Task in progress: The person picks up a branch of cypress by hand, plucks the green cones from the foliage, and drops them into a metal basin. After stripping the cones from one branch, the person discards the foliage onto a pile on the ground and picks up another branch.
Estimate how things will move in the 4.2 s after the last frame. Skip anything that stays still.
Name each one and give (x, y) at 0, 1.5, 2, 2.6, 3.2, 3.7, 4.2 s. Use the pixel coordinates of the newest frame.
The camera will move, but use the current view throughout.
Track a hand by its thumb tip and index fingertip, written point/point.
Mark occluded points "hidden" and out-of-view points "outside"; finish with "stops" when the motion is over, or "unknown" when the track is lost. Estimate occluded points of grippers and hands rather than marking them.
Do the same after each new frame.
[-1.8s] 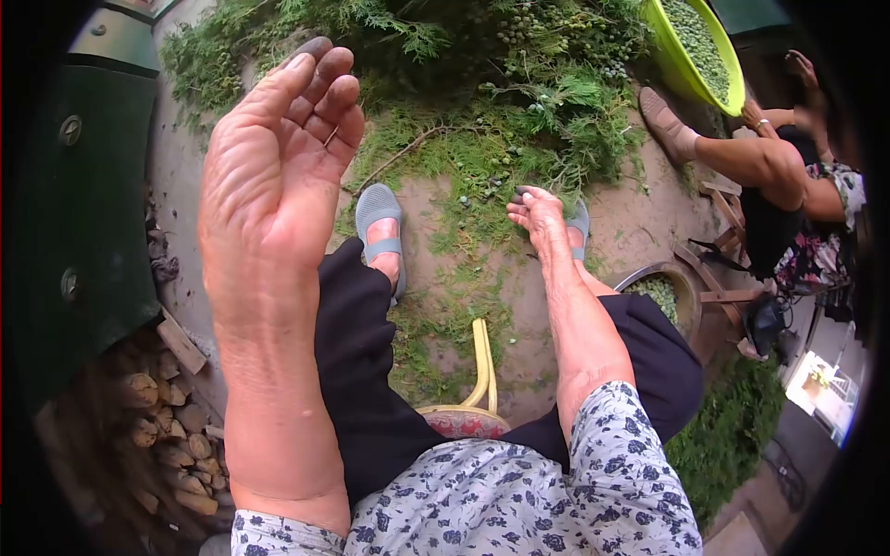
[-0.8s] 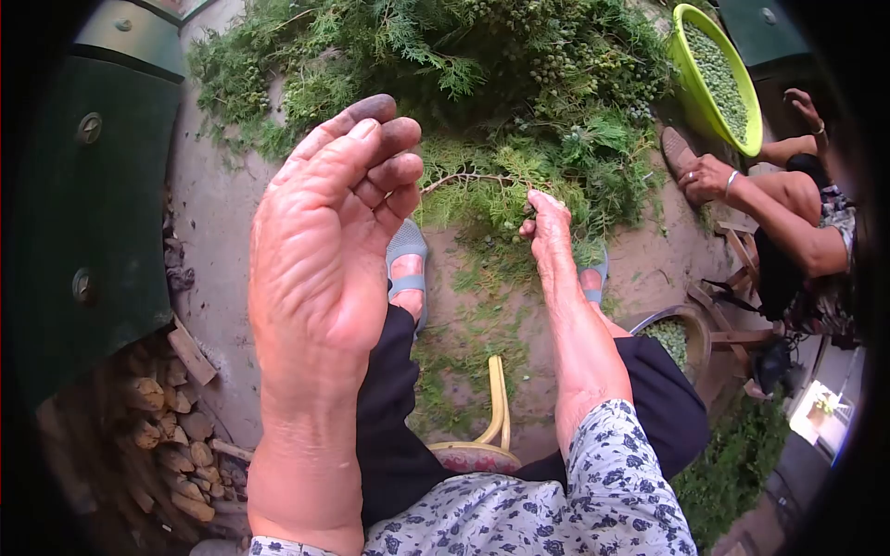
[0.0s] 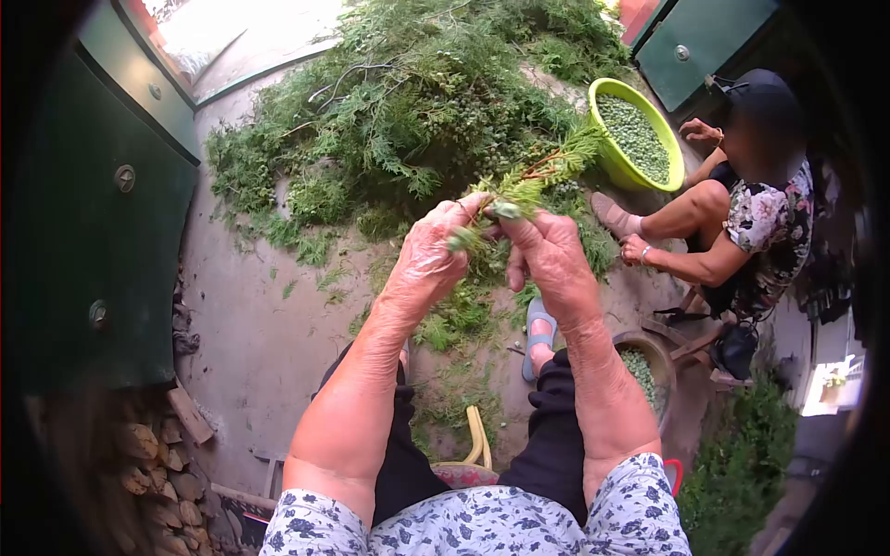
cypress branch with green cones: (508, 202) (527, 194) (496, 225) (501, 220) (488, 234) (508, 239) (504, 237)
handful of green cypress cones: hidden hidden (563, 203) (539, 221) (560, 208) (545, 209) (532, 210)
left hand: (478, 230)/(485, 193) (530, 206)/(525, 198) (511, 210)/(507, 201) (518, 211)/(513, 205) (515, 214)/(508, 218) (540, 235)/(519, 227) (531, 223)/(524, 214)
right hand: (507, 216)/(491, 223) (548, 208)/(550, 195) (578, 200)/(570, 187) (539, 228)/(535, 214) (576, 191)/(562, 188) (541, 209)/(537, 201) (529, 217)/(529, 205)

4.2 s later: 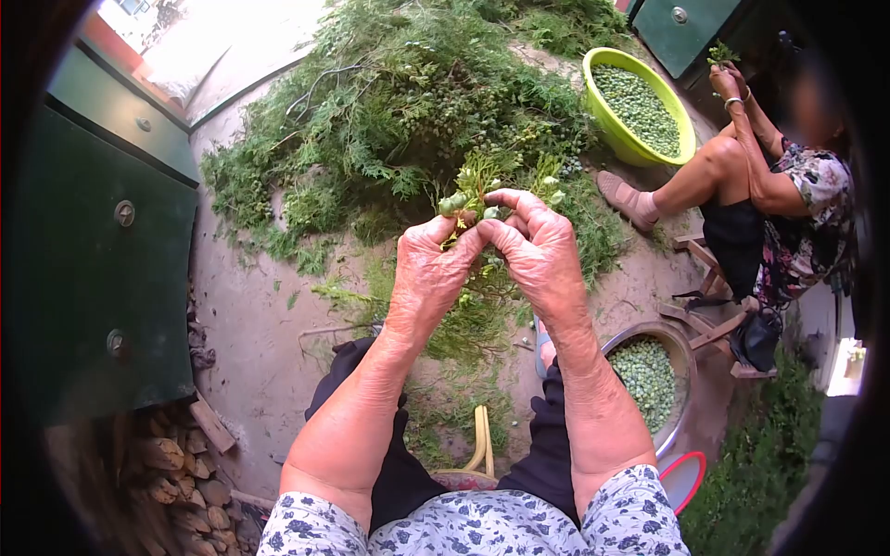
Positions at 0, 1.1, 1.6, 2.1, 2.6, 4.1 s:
cypress branch with green cones: (459, 250) (415, 275) (460, 241) (447, 231) (454, 234) (476, 261)
handful of green cypress cones: (492, 214) (495, 236) (586, 216) hidden hidden hidden
left hand: (489, 231)/(485, 220) (489, 266)/(483, 259) (461, 206)/(463, 213) (447, 200)/(445, 198) (474, 219)/(472, 214) (472, 245)/(473, 271)
right hand: (488, 224)/(490, 208) (498, 244)/(491, 230) (618, 170)/(588, 166) (523, 211)/(516, 206) (514, 211)/(507, 211) (592, 180)/(575, 183)

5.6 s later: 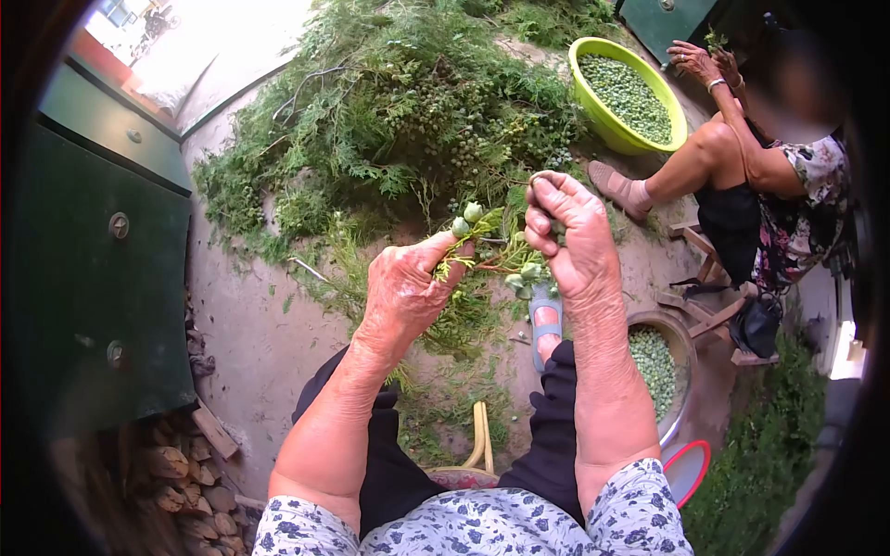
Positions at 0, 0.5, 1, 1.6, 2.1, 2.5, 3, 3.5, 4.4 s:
cypress branch with green cones: (442, 271) (430, 292) (433, 293) (409, 261) (409, 288) (412, 277) (419, 277) (457, 282) (411, 275)
handful of green cypress cones: (556, 229) (526, 232) (494, 236) (680, 290) hidden hidden hidden hidden hidden
left hand: (466, 254)/(464, 236) (454, 293)/(470, 274) (468, 282)/(474, 259) (386, 195)/(419, 204) (370, 189)/(421, 198) (377, 193)/(425, 202) (389, 196)/(430, 210) (472, 231)/(479, 239) (379, 199)/(387, 210)
right hand: (537, 191)/(531, 184) (490, 228)/(480, 233) (489, 205)/(486, 222) (681, 271)/(678, 261) (693, 376)/(692, 367) (692, 363)/(690, 357) (515, 235)/(525, 217) (501, 225)/(505, 213) (460, 307)/(446, 279)

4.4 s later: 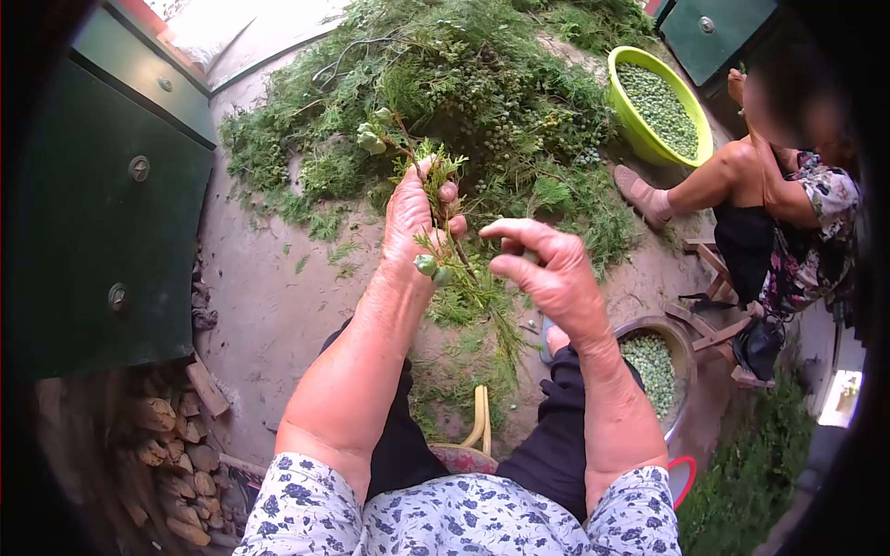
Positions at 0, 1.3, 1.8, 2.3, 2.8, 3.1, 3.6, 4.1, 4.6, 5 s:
cypress branch with green cones: (448, 234) (495, 208) (507, 212) (512, 212) (487, 248) (491, 286) (506, 332) (527, 361) (584, 337) (575, 330)
handful of green cypress cones: hidden hidden hidden hidden hidden hidden hidden hidden (446, 391) (474, 390)
left hand: (427, 156)/(433, 168) (509, 190)/(509, 176) (527, 203)/(529, 191) (531, 207)/(530, 198) (458, 168)/(460, 170) (436, 189)/(441, 191) (426, 230)/(435, 232) (451, 222)/(454, 216) (440, 389)/(445, 358) (456, 386)/(461, 364)
right hand: (499, 264)/(490, 235) (503, 228)/(498, 233) (526, 203)/(545, 179) (579, 189)/(569, 203) (691, 302)/(696, 288) (686, 387)/(688, 379) (611, 429)/(625, 408) (517, 411)/(520, 380) (576, 355)/(585, 339) (572, 365)/(574, 346)

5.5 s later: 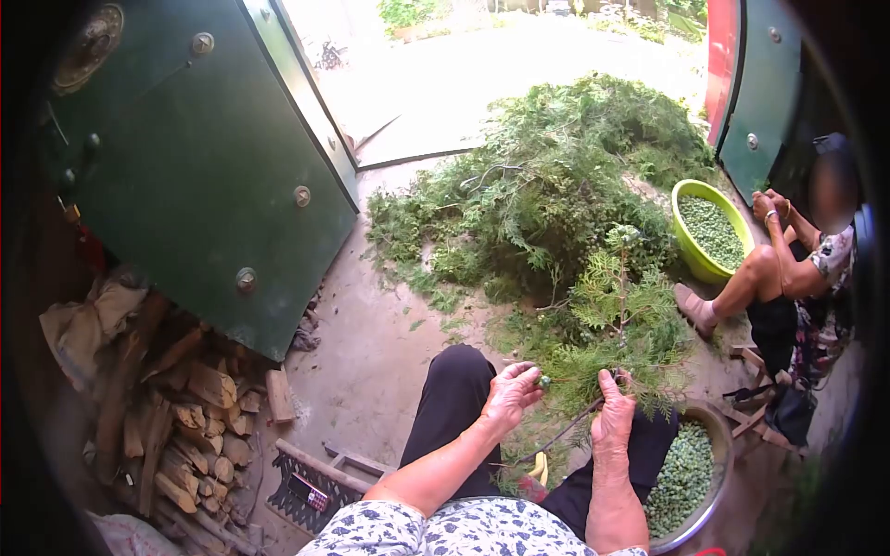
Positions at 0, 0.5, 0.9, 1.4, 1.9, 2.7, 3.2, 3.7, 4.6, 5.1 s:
cypress branch with green cones: (615, 341) (621, 354) (629, 355) (614, 357) (608, 356) (612, 356) (624, 353) (648, 347) (589, 347) (545, 365)
handful of green cypress cones: (542, 379) (527, 378) (522, 384) (547, 370) (538, 376) (526, 384) (606, 384) hidden hidden hidden
left hand: (534, 368)/(534, 363) (524, 371)/(527, 366) (520, 365)/(529, 375) (546, 375)/(541, 370) (546, 371)/(542, 370) (531, 366)/(533, 372) (608, 357)/(619, 368) (635, 369)/(642, 374) (548, 311)/(541, 298) (515, 309)/(516, 302)
right hand: (604, 374)/(614, 366) (619, 367)/(626, 363) (621, 365)/(631, 362) (599, 371)/(610, 363) (594, 371)/(603, 363) (600, 371)/(609, 368) (604, 373)/(599, 371) (646, 367)/(648, 364) (589, 387)/(595, 378) (560, 409)/(563, 395)

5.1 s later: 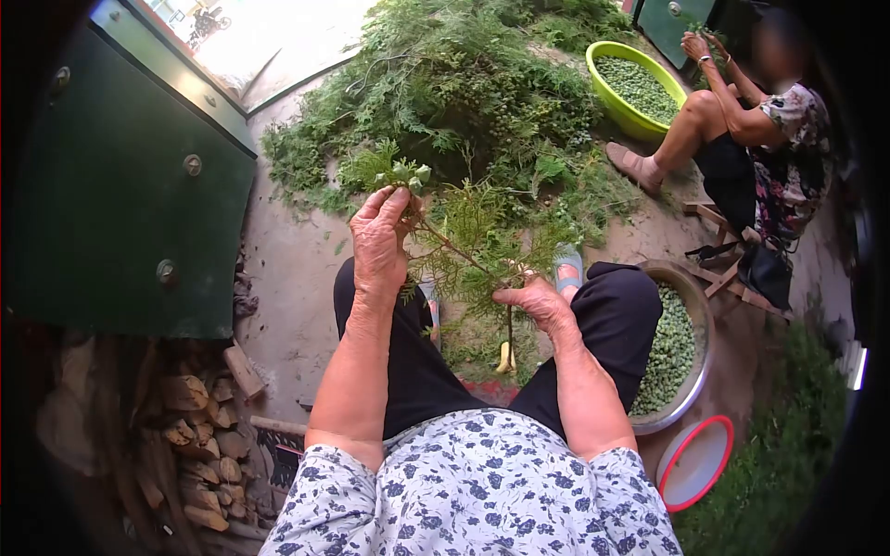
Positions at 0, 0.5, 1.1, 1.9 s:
cypress branch with green cones: (466, 250) (457, 259) (458, 278) (451, 293)
left hand: (403, 193)/(404, 186) (423, 222)/(422, 217) (460, 243)/(465, 249) (462, 257)/(454, 273)
right hand: (502, 296)/(502, 278) (522, 242)/(530, 221) (468, 267)/(483, 237) (478, 259)/(478, 248)

